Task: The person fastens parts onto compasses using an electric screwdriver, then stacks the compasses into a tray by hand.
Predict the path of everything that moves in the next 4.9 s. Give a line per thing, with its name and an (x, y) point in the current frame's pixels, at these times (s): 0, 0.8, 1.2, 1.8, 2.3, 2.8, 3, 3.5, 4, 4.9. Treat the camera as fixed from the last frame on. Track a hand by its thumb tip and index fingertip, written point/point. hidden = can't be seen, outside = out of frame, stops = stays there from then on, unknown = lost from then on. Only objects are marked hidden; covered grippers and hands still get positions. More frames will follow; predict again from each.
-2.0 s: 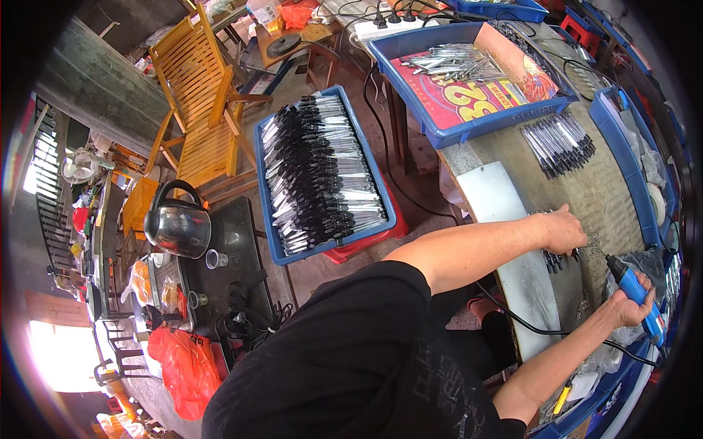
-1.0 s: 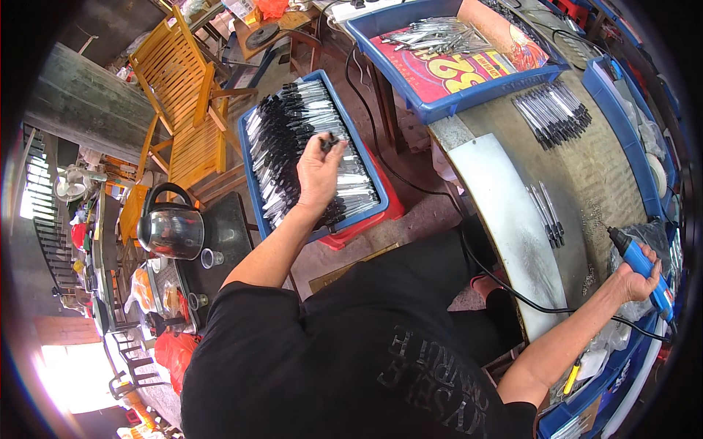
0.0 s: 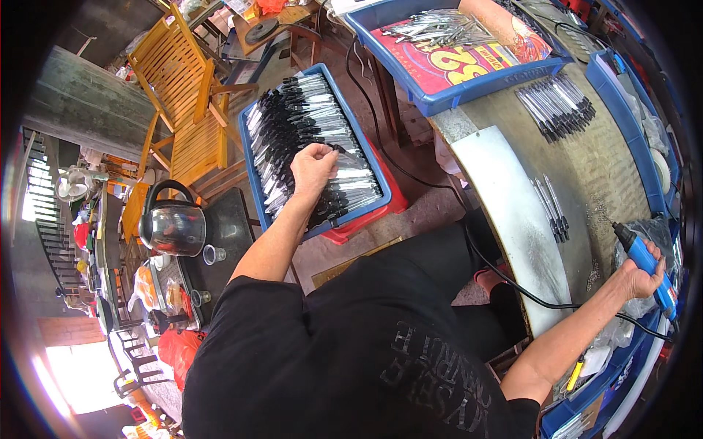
silver and black compass: hidden hidden hidden hidden (351, 147) (350, 147) (351, 153) (346, 158) (325, 151) (324, 155)
left hand: (336, 153)/(333, 155) (341, 166)/(331, 161) (348, 148)/(353, 136) (347, 148)/(350, 134) (346, 145)/(347, 130) (343, 146)/(343, 131) (337, 147)/(336, 131) (332, 152)/(337, 142) (317, 149)/(315, 141) (314, 156)/(316, 150)

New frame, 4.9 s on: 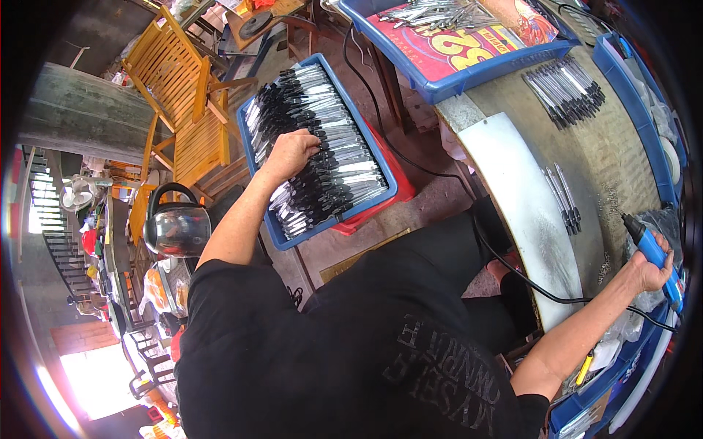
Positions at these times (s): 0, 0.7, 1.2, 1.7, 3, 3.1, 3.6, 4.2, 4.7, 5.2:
silver and black compass: (568, 195) (568, 195) (567, 199) (594, 197) (324, 144) (324, 147) (330, 152) (330, 150) hidden hidden
left hand: (317, 149)/(318, 143) (413, 152)/(423, 141) (562, 205)/(573, 198) (594, 214)/(604, 204) (329, 139)/(325, 138) (330, 142)/(324, 140) (335, 144)/(326, 143) (333, 145)/(325, 144) (423, 147)/(423, 139) (563, 215)/(571, 206)

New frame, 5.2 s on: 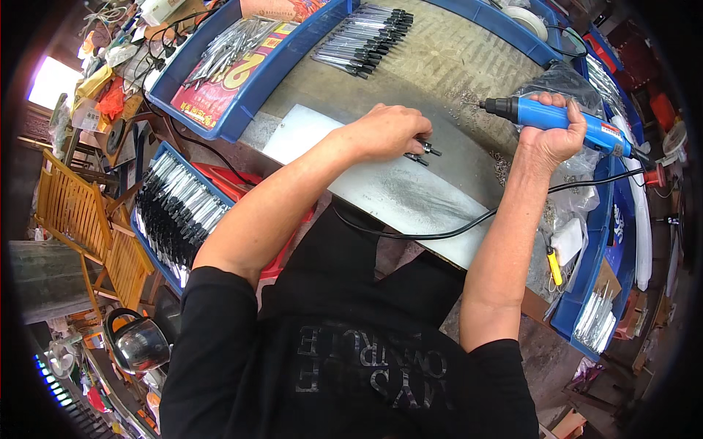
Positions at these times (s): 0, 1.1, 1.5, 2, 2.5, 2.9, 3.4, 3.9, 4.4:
silver and black compass: (413, 138) (182, 217) (197, 221) (205, 232) (205, 232) hidden hidden hidden hidden
silver and black compass: (406, 155) (406, 155) (406, 155) (406, 155) (406, 155) (406, 155) (406, 155) (409, 138) (224, 194)
left hand: (418, 150)/(423, 136) (188, 212)/(185, 209) (198, 211)/(197, 210) (203, 224)/(194, 227) (204, 227)/(196, 229) (205, 208)/(198, 207) (398, 163)/(403, 147) (420, 156)/(423, 141) (229, 190)/(221, 182)

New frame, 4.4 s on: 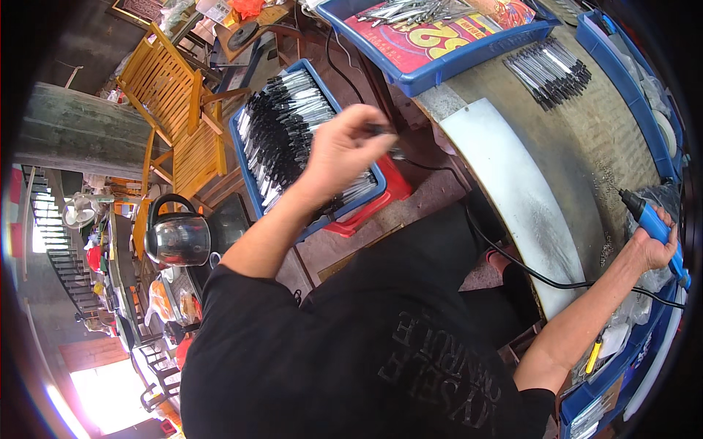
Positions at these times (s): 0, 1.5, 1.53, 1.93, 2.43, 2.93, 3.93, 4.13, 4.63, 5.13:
silver and black compass: (384, 140) (323, 170) (322, 169) (321, 168) (322, 165) hidden hidden hidden hidden hidden
left hand: (391, 139)/(386, 126) (323, 166)/(316, 164) (323, 165)/(316, 164) (322, 162)/(315, 161) (325, 163)/(318, 159) (326, 175)/(318, 154) (322, 163)/(312, 141) (322, 163)/(312, 143) (321, 156)/(311, 138) (429, 150)/(439, 127)

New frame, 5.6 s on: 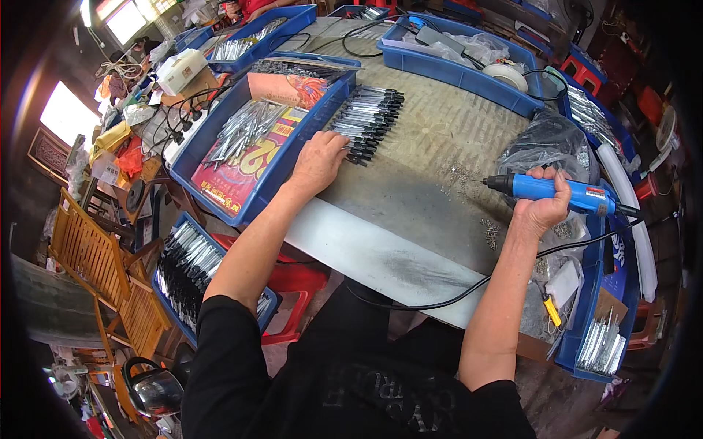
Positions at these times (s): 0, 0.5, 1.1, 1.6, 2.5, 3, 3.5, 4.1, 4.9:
silver and black compass: (345, 156) (345, 157) (368, 184) stops
left hand: (345, 152)/(346, 141) (346, 148)/(347, 143) (365, 187)/(365, 180) (443, 203)/(451, 176) (429, 236)/(434, 200) (427, 233)/(431, 199) (428, 240)/(432, 205) (427, 226)/(427, 192) (421, 238)/(422, 204)

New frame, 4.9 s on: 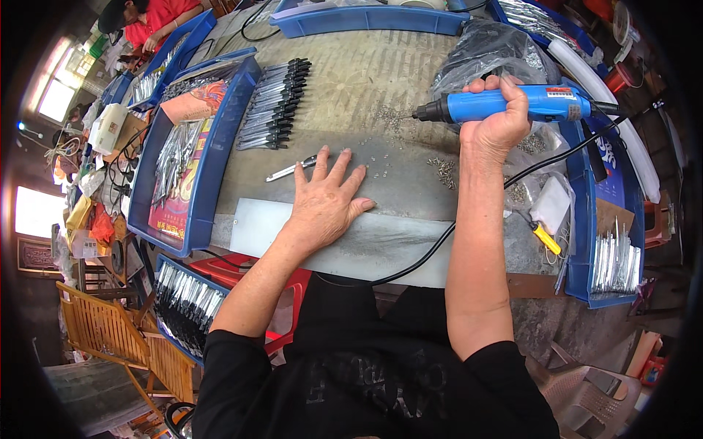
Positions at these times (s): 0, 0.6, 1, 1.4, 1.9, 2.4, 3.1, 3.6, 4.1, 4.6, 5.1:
silver and black compass: (295, 168) (295, 168) (295, 168) (295, 168) hidden hidden (302, 166) (305, 166) (326, 163) stops
left hand: (371, 202)/(361, 165) (381, 195)/(373, 157) (340, 183)/(337, 157) (345, 198)/(343, 170) (342, 178)/(340, 152) (346, 179)/(341, 154) (301, 173)/(300, 160) (311, 168)/(308, 161) (329, 163)/(325, 158) (333, 166)/(326, 162) (335, 167)/(327, 163)

